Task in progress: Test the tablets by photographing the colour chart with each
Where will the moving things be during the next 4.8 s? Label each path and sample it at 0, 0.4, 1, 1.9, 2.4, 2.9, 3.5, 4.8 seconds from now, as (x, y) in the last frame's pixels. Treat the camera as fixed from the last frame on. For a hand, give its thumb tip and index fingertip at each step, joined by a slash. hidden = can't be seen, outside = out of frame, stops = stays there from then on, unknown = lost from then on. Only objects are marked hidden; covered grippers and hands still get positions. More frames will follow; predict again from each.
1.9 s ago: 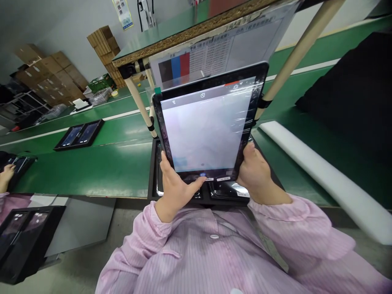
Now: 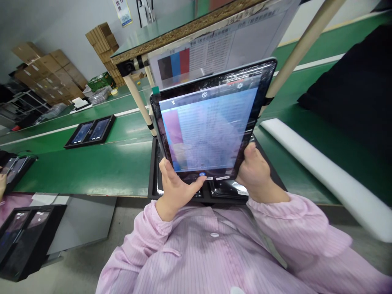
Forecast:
black tablet with white labels: (210, 127) (211, 128) (209, 126) (210, 126) (209, 125) (201, 134) (202, 145) (244, 156)
left hand: (202, 176)/(164, 163) (202, 176)/(164, 163) (202, 175)/(186, 154) (201, 177)/(165, 164) (204, 178)/(164, 164) (160, 161)/(159, 147) (168, 165)/(166, 155) (200, 138)/(201, 140)
right hand: (250, 142)/(223, 144) (250, 143)/(223, 142) (249, 143)/(223, 147) (250, 142)/(223, 144) (250, 142)/(223, 146) (253, 144)/(225, 136) (252, 127)/(239, 105) (274, 164)/(270, 152)

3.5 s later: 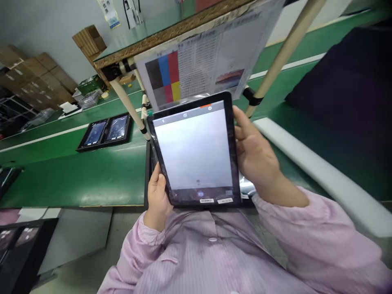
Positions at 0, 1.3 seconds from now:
black tablet with white labels: (195, 154) (238, 159)
left hand: (161, 173)/(160, 162) (194, 140)/(195, 143)
right hand: (244, 134)/(230, 109) (268, 167)/(263, 155)

